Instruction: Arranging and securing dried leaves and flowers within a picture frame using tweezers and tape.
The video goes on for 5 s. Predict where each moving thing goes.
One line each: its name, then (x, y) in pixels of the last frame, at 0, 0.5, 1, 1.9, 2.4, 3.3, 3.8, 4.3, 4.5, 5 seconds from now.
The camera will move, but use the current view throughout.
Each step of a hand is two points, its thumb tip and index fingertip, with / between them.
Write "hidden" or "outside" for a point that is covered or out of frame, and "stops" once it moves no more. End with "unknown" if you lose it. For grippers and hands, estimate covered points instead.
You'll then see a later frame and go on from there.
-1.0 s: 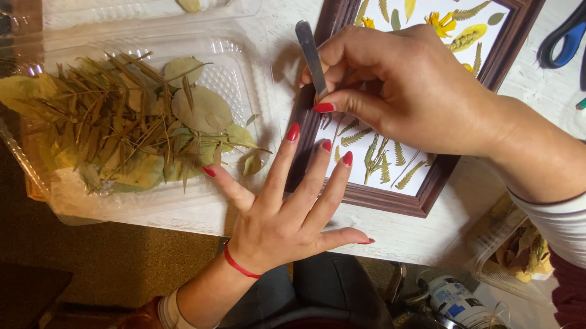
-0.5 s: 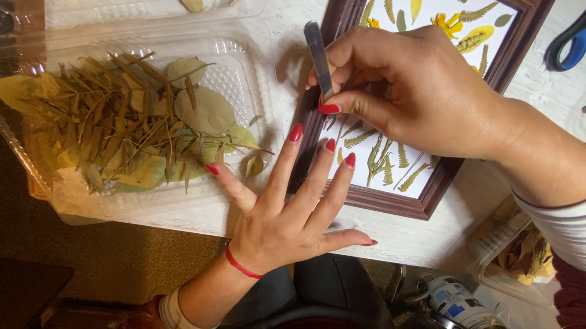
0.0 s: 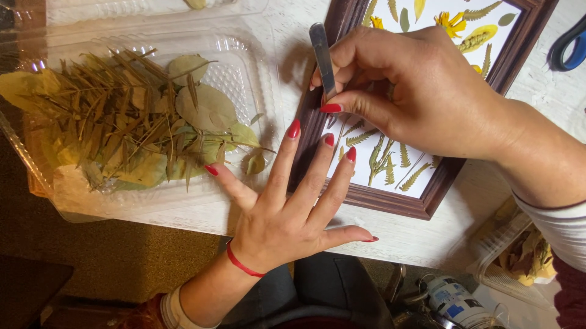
metal tweezers: (325, 69) (334, 80) (340, 81) outside (554, 101) (513, 101) (528, 103) (381, 91) (366, 89) (357, 91)
small olive-yellow oval leaf: hidden hidden hidden (508, 151) (508, 151) (498, 150) (466, 167) (341, 155) (327, 151) (321, 150)
left hand: (370, 237)/(344, 158) (373, 238)/(342, 158) (369, 238)/(346, 160) (421, 263)/(422, 209) (477, 234)/(491, 177) (472, 233)/(483, 171) (434, 275)/(437, 228) (356, 240)/(345, 205) (357, 241)/(338, 189) (360, 238)/(333, 174)
right hand: (336, 103)/(335, 74) (339, 109)/(345, 87) (345, 107)/(353, 87) outside (543, 122)/(568, 109) (510, 124)/(526, 101) (501, 128)/(526, 103) (373, 109)/(392, 83) (359, 107)/(370, 84) (350, 108)/(360, 85)

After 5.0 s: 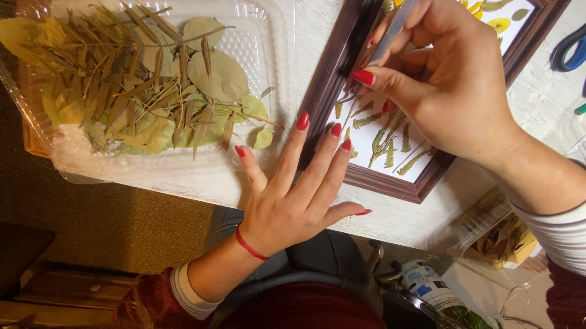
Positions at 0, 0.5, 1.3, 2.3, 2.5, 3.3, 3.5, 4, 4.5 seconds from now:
metal tweezers: (382, 48) (380, 49) (373, 51) (445, 45) (401, 164) (364, 166) (362, 164) stops
left hand: (365, 209)/(343, 142) (367, 212)/(340, 142) (364, 212)/(343, 139) (363, 212)/(345, 142) (360, 219)/(346, 157) (356, 213)/(334, 159) stops
right hand: (372, 67)/(387, 39) (370, 68)/(385, 39) (364, 71)/(378, 40) (418, 66)/(434, 42) (403, 141)/(414, 138) (361, 147)/(349, 124) (362, 144)/(353, 125) (360, 144)/(359, 122) (369, 143)/(378, 134)

